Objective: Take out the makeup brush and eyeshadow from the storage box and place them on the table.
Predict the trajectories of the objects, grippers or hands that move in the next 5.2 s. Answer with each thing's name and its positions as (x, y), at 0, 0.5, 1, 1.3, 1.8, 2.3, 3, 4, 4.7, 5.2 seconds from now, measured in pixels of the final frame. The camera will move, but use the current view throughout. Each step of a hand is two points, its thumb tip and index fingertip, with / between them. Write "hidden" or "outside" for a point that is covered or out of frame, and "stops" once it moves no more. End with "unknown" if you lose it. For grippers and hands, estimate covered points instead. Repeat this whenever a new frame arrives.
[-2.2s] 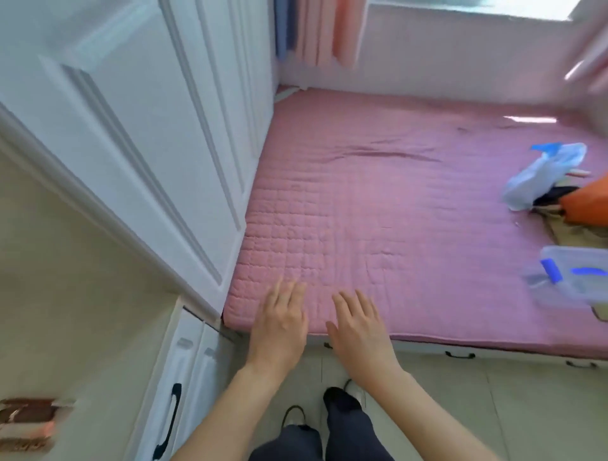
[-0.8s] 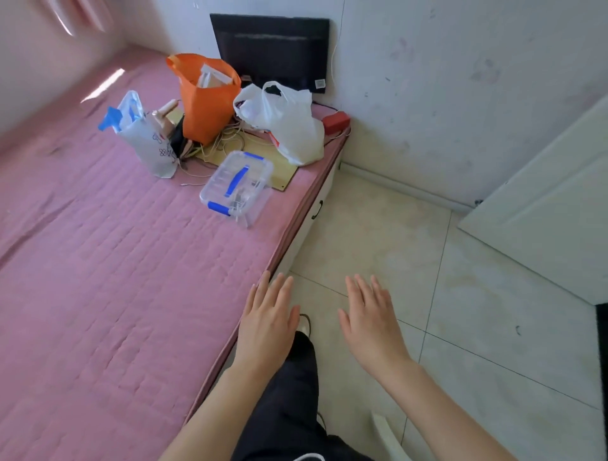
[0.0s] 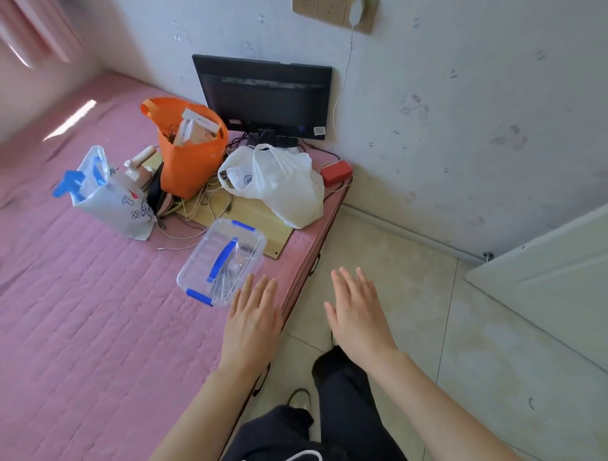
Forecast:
clear box lid with blue handle: (222, 260) (222, 260) (222, 260) (222, 260) (222, 260) (223, 263) (225, 264) (225, 263) (172, 230) (178, 245)
left hand: (273, 314)/(271, 284) (269, 245)/(258, 223) (241, 262)/(226, 249) (215, 275)/(204, 271) (205, 286)/(187, 295) (196, 298)/(192, 299) (193, 305)/(190, 306) (224, 266)/(218, 263) (170, 234)/(166, 231) (172, 251)/(170, 248)
right hand: (327, 301)/(337, 270) (305, 220)/(302, 197) (265, 217)/(254, 205) (240, 228)/(231, 218) (238, 231)/(233, 220) (240, 229)/(232, 219) (246, 224)/(237, 219) (238, 258)/(225, 254) (181, 224)/(172, 222) (181, 238)/(175, 237)

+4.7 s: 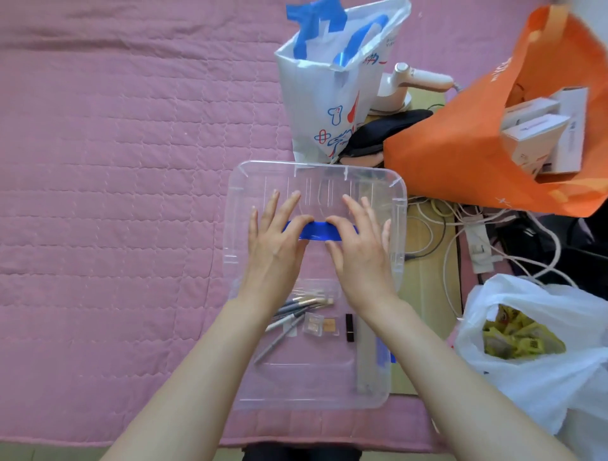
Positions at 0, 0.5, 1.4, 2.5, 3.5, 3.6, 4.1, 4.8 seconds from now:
clear box lid with blue handle: (315, 230) (306, 227) (302, 240) (300, 234) stops
gray and white makeup pencils: (280, 333) (280, 333) (280, 333) (295, 322) (294, 321) (294, 322) (293, 321) (299, 306)
black lipstick tube: (350, 327) (350, 327) (350, 327) hidden hidden hidden hidden (328, 334)
left hand: (304, 237)/(308, 224) (293, 225)/(297, 218) (285, 238)/(290, 219) (279, 341)/(287, 326) (285, 330)/(274, 322) (280, 329)/(271, 320) (283, 331)/(278, 324) (300, 323)/(293, 321)
right hand: (333, 242)/(330, 224) (318, 227)/(316, 216) (322, 235)/(321, 215) (339, 344)/(337, 317) (340, 324)/(330, 296) (340, 327)/(328, 298) (349, 340)/(336, 316) (330, 310)/(338, 313)

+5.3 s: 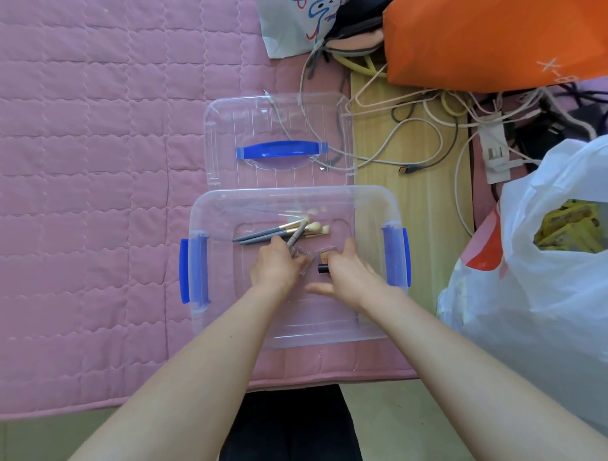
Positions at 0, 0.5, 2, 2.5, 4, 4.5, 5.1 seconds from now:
gray and white makeup pencils: (295, 236) (279, 249) hidden hidden hidden hidden hidden
black lipstick tube: (324, 268) (319, 238) hidden hidden hidden hidden hidden
left hand: (307, 255)/(285, 253) (284, 266)/(271, 270) unknown
right hand: (310, 283)/(329, 265) (323, 257)/(332, 238) unknown

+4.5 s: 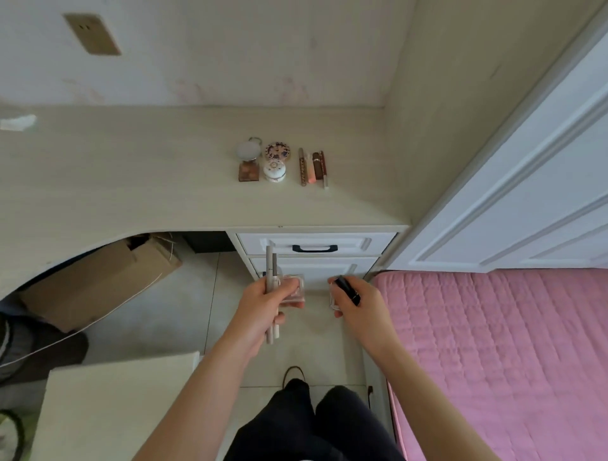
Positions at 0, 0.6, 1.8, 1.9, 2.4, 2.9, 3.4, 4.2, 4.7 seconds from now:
gray and white makeup pencils: (271, 290) (298, 211) (337, 146) (339, 146) (342, 153) (341, 152) (331, 152) (331, 168) (334, 171)
pale pink square eyeshadow: (291, 289) (314, 207) (344, 157) (346, 157) (349, 164) stops
orange square eyeshadow: (334, 297) (348, 205) (358, 162) (360, 165) (356, 166) (357, 167) hidden hidden hidden
black lipstick tube: (348, 290) (357, 204) (363, 164) (365, 166) (360, 167) (361, 170) (345, 167) (341, 173) (341, 177)
left hand: (297, 281)/(297, 281) (317, 202)/(317, 205) (342, 153)/(338, 155) (345, 154)/(340, 156) (348, 158)/(339, 163) (344, 158)/(339, 160) (328, 162)/(326, 168) (334, 180)/(327, 190) (330, 175)/(324, 184)
right hand: (334, 286)/(329, 286) (349, 203)/(343, 202) (361, 163)/(357, 158) (364, 166)/(361, 161) (360, 163)/(360, 165) (360, 165)/(363, 167) (343, 161)/(346, 167) (343, 167)/(346, 169) (351, 165)/(349, 169)

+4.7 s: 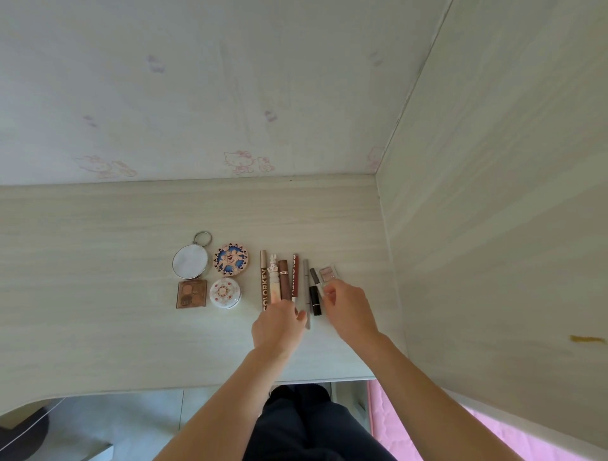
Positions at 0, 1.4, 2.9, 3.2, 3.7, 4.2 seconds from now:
left hand: (300, 306)/(292, 315) (326, 388)/(343, 362) outside unknown
right hand: (328, 293)/(326, 295) (337, 424)/(366, 403) outside unknown

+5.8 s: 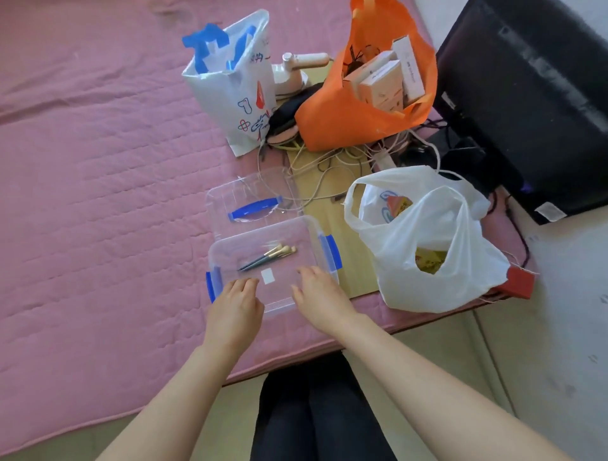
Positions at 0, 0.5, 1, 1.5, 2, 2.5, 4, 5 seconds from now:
pair of gray-handled makeup brushes: (264, 256) (264, 256) (270, 253) (269, 257) (263, 259) (261, 262) (253, 273) (206, 399)
bunch of gray-handled makeup brushes: (272, 259) (272, 259) (279, 254) (276, 259) (272, 259) (271, 260) (278, 263) (258, 369)
left hand: (249, 304)/(254, 289) (253, 265)/(255, 261) (251, 264)/(256, 258) (254, 280)/(257, 270) (253, 266)/(253, 266) (260, 266)/(254, 270) (257, 272)/(261, 274) (209, 391)/(227, 384)
right hand: (295, 284)/(300, 274) (290, 267)/(294, 269) (283, 250)/(285, 259) (284, 253)/(289, 260) (290, 252)/(300, 256) (278, 258)/(291, 262) (279, 255)/(283, 261) (225, 340)/(240, 359)

